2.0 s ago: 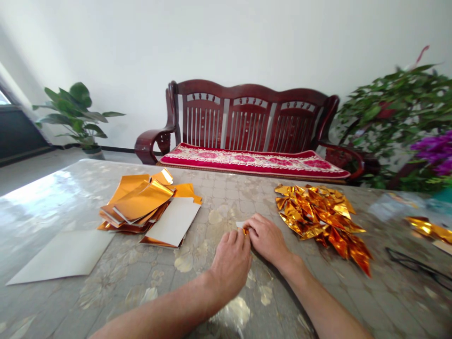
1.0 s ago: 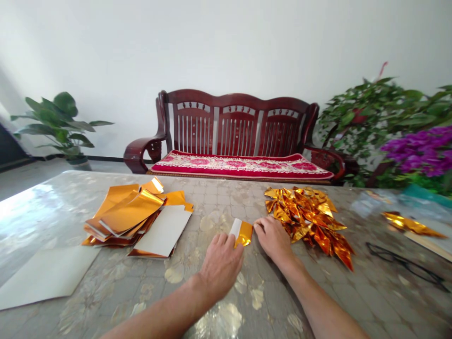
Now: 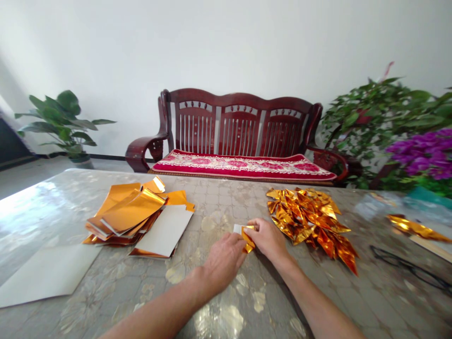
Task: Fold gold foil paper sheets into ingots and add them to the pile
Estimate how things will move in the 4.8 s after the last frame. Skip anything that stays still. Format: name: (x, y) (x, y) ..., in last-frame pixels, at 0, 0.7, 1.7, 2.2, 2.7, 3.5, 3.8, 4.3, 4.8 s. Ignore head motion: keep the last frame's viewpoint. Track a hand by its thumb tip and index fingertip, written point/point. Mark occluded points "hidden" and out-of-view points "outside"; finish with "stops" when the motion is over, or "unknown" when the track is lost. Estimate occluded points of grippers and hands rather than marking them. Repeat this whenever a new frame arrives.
left hand: (247, 251)/(249, 249) (241, 246)/(243, 240) stops
right hand: (248, 228)/(248, 225) (249, 229)/(247, 229) (248, 231)/(243, 233) (250, 231)/(243, 233) (252, 233)/(241, 230) (250, 234)/(241, 228) (250, 234)/(242, 224) (254, 234)/(244, 226) (252, 232)/(241, 232)

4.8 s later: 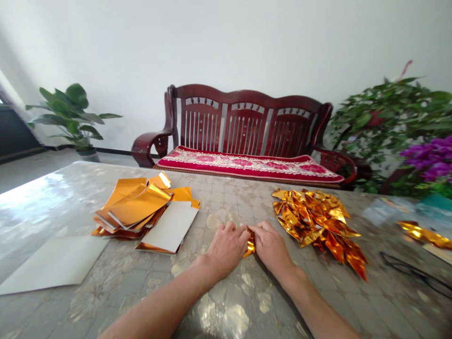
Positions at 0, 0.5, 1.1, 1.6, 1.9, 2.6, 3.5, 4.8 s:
gold foil paper sheet: (251, 242) (251, 245) (251, 240) (248, 236) (247, 236) (244, 235) (244, 238) (243, 238)
left hand: (247, 244)/(246, 238) (247, 245)/(247, 240) (253, 249)/(252, 240) (241, 243)/(249, 236) (240, 242)/(247, 239) (244, 254)/(251, 244) (240, 248)/(241, 251) (234, 238)/(232, 228)
right hand: (258, 232)/(247, 231) (254, 236)/(247, 234) (255, 232)/(248, 236) (255, 233)/(249, 229) (253, 236)/(246, 232) (253, 236)/(246, 233) (249, 237)/(253, 240) (252, 235)/(248, 231)

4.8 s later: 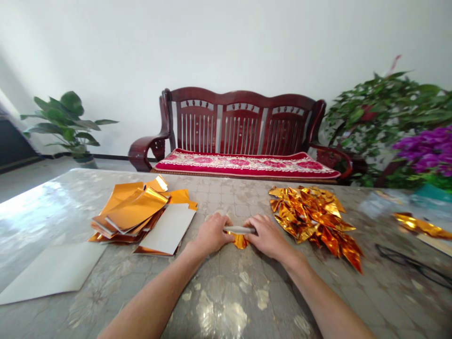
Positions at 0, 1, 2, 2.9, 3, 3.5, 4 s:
gold foil paper sheet: (240, 237) (240, 240) (241, 244) (244, 232) (245, 226) (244, 227) (244, 222)
left hand: (231, 237)/(230, 228) (230, 234)/(228, 240) (230, 239)/(230, 239) (241, 230)/(244, 238) (240, 225)/(243, 232) (240, 226)/(240, 231) (233, 222)/(240, 221)
right hand: (249, 234)/(245, 230) (249, 236)/(247, 241) (251, 238)/(249, 238) (254, 225)/(252, 217) (255, 221)/(251, 226) (246, 226)/(248, 234) (246, 224)/(245, 228)

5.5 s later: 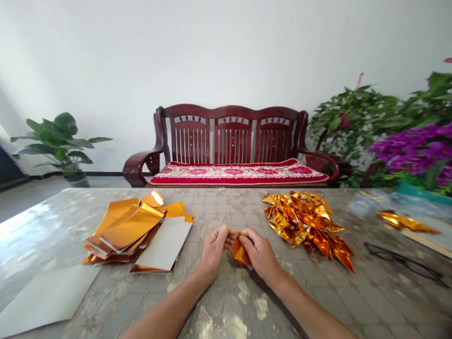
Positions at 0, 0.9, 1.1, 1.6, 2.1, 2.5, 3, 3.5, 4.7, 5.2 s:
gold foil paper sheet: (239, 249) (238, 248) (239, 248) (235, 235) (234, 234) (231, 233) (235, 236) (237, 236) (233, 234) (236, 237)
left hand: (233, 227)/(236, 238) (233, 237)/(233, 239) (238, 240)/(235, 241) (228, 227)/(225, 232) (227, 226)/(223, 231) (224, 225)/(220, 229) (227, 229)/(223, 232) (229, 234)/(227, 236) (226, 230)/(222, 232) (230, 233)/(224, 234)
right hand: (241, 235)/(239, 243) (240, 239)/(236, 244) (241, 239)/(238, 245) (243, 235)/(243, 226) (245, 234)/(242, 231) (256, 224)/(249, 223) (248, 231)/(246, 226) (249, 231)/(245, 230) stops

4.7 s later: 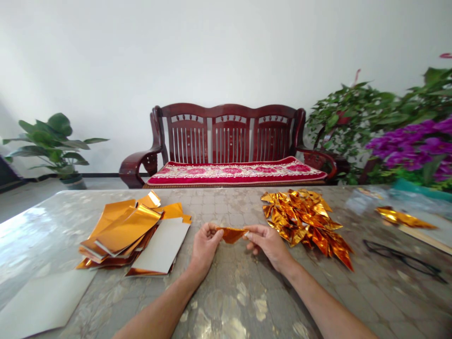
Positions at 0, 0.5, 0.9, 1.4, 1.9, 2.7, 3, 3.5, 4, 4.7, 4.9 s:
gold foil paper sheet: (232, 234) (234, 237) (237, 239) (238, 246) stops
left hand: (224, 230)/(220, 233) (228, 233)/(222, 235) (226, 237)/(226, 235) (227, 246)/(230, 247) (226, 245)/(228, 250) (227, 243)/(226, 250) (229, 246)/(233, 250) (229, 245)/(233, 250) (232, 247)/(236, 249) stops
right hand: (245, 233)/(243, 231) (247, 231)/(245, 232) (250, 235)/(244, 233) (251, 241)/(246, 245) (250, 246)/(243, 245) (250, 246)/(241, 248) (251, 243)/(238, 245) (248, 245)/(237, 249) stops

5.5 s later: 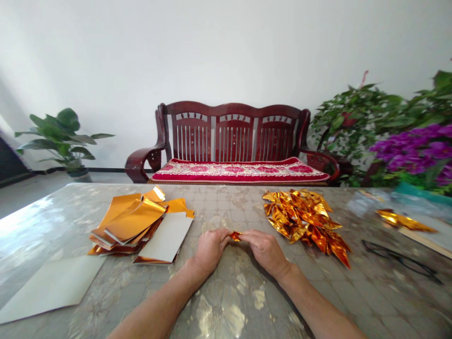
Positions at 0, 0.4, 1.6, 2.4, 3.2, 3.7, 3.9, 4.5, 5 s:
gold foil paper sheet: (235, 236) (235, 237) (238, 241) (239, 245) (238, 235) (237, 235) (236, 236) (237, 235) (238, 239)
left hand: (230, 237)/(232, 242) (231, 236)/(232, 244) (233, 241)/(233, 249) (235, 250)/(235, 254) (232, 237)/(234, 241) (231, 236)/(235, 236) (232, 237)/(236, 241) (230, 234)/(237, 239) (234, 238)/(238, 243)
right hand: (249, 238)/(236, 237) (246, 239)/(234, 240) (243, 239)/(236, 241) (243, 246)/(240, 256) (246, 237)/(238, 229) (248, 239)/(239, 238) (248, 240)/(238, 238) (251, 238)/(239, 238) (244, 238)/(241, 241)

